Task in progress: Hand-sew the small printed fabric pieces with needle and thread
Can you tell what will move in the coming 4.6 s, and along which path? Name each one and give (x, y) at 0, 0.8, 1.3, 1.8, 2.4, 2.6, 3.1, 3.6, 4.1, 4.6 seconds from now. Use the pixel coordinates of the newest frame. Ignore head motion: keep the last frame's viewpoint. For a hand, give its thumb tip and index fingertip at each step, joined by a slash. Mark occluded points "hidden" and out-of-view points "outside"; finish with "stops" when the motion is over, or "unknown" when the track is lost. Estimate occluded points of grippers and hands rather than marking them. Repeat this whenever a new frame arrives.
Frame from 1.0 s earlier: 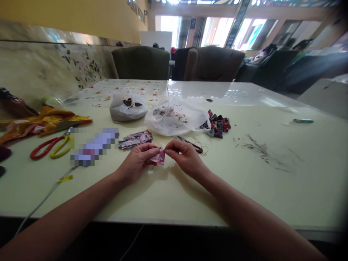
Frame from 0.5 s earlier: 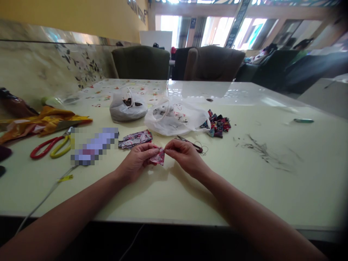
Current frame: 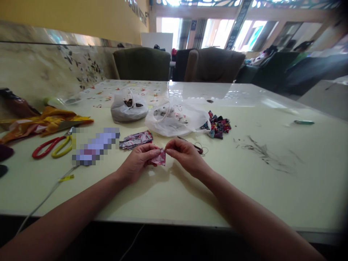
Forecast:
small pink printed fabric piece: (159, 158) (157, 157) (156, 156) (155, 155) (156, 152) (157, 153) (157, 155) (159, 156) (162, 171) (162, 173)
sewing needle with thread: (165, 151) (180, 142) (190, 136) (272, 114) (164, 155) (176, 141) (175, 140) (168, 154) (173, 155) (168, 165)
left hand: (161, 150)/(161, 152) (162, 159)/(160, 162) (159, 150)/(156, 150) (159, 149)/(155, 150) (160, 148)/(155, 149) (161, 150)/(156, 151) (161, 151)/(156, 151) (164, 153)/(159, 153) (167, 168)/(161, 167) (167, 168)/(162, 167)
right hand: (166, 150)/(167, 152) (164, 155)/(162, 160) (210, 120)/(210, 124) (268, 99)/(259, 104) (166, 158)/(166, 158) (177, 142)/(180, 145) (180, 139)/(181, 143) (169, 153)/(172, 156) (173, 149)/(178, 153) (167, 163)/(165, 162)

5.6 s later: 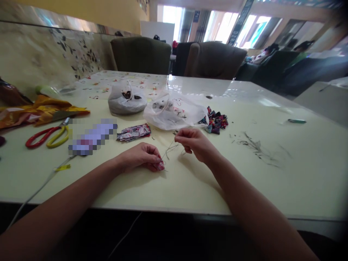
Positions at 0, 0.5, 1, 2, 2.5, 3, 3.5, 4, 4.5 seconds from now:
small pink printed fabric piece: (159, 166) (160, 162) (157, 153) (157, 149) (157, 150) (157, 150) (158, 148) (158, 145) (156, 144)
sewing needle with thread: (173, 143) (182, 140) (164, 147) (164, 145) (164, 145) (164, 146) (163, 143) stops
left hand: (165, 161)/(161, 162) (165, 157)/(161, 159) (161, 145)/(160, 148) (159, 142)/(158, 143) (159, 142)/(158, 143) (160, 142)/(158, 142) (157, 141)/(155, 141) (157, 147)/(157, 147) (155, 138)/(155, 138)
right hand: (174, 138)/(179, 141) (182, 129)/(185, 133) (162, 147)/(167, 152) (166, 144)/(164, 148) (166, 145)/(165, 149) (164, 146)/(160, 148) (166, 144)/(161, 145) (167, 142)/(161, 145) (167, 141)/(163, 142)

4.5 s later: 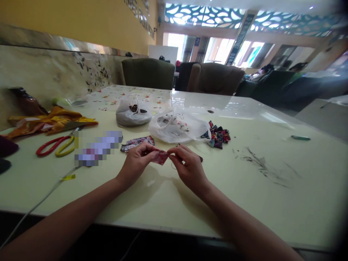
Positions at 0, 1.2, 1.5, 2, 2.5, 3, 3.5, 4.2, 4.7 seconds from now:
left hand: (160, 151)/(160, 152) (161, 152)/(160, 152) (161, 153)/(161, 152) (160, 156)/(162, 155) (157, 158)/(156, 154) (157, 159)/(158, 159) (158, 156)/(156, 149) (161, 154)/(161, 158) (160, 154)/(161, 158)

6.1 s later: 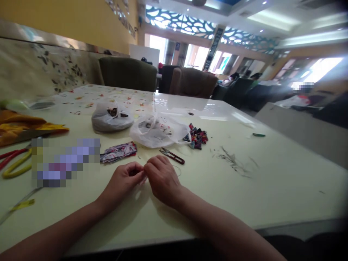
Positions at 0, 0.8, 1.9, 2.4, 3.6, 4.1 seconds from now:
small pink printed fabric piece: hidden (135, 162) (127, 152) (135, 160) (143, 167) (143, 170)
sewing needle with thread: hidden (201, 130) (197, 134) (145, 161) (153, 158) (167, 150)
left hand: (148, 174)/(145, 178) (135, 157)/(133, 159) (121, 148)/(122, 147) (132, 155)/(136, 153) (142, 161)/(141, 163) (144, 163)/(142, 164)
right hand: (147, 170)/(145, 177) (220, 127)/(224, 128) (198, 132)/(198, 133) (146, 162)/(145, 165) (155, 156)/(152, 156) (168, 147)/(174, 151)

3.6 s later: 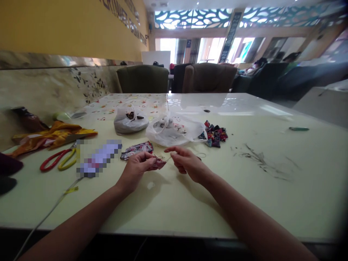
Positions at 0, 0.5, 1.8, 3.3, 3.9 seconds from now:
sewing needle with thread: (168, 155) (181, 147) (164, 160) stops
right hand: (170, 153)/(167, 154) (182, 144)/(188, 149) (167, 160)/(165, 164) (166, 161)/(165, 164) (165, 162)/(163, 164)

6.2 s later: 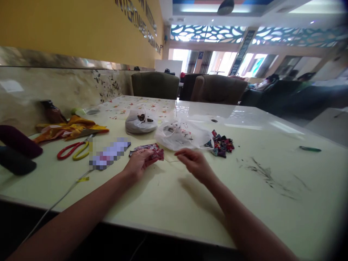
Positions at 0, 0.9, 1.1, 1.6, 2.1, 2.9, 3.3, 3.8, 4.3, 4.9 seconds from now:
small pink printed fabric piece: (157, 155) (164, 161) (164, 162) (166, 168) (165, 162) (164, 164) (163, 165) (166, 158) (170, 162) (170, 159)
sewing needle with thread: (176, 156) (169, 162) (171, 161) (175, 161) (173, 167) (208, 151) (215, 151) (173, 161) (178, 159) (179, 161)
left hand: (155, 151)/(155, 150) (161, 158)/(163, 158) (161, 158)/(163, 159) (167, 163)/(164, 163) (164, 157)/(161, 159) (164, 160)/(162, 161) (163, 160)/(161, 161) (162, 157)/(164, 157) (163, 172)/(172, 171) (163, 173)/(170, 171)
right hand: (178, 155)/(176, 157) (169, 164)/(169, 166) (172, 163)/(173, 165) (178, 162)/(177, 163) (172, 167)/(175, 173) (211, 139)/(220, 147) (220, 137)/(226, 147) (175, 160)/(175, 152) (181, 160)/(177, 164) (179, 161)/(177, 160)

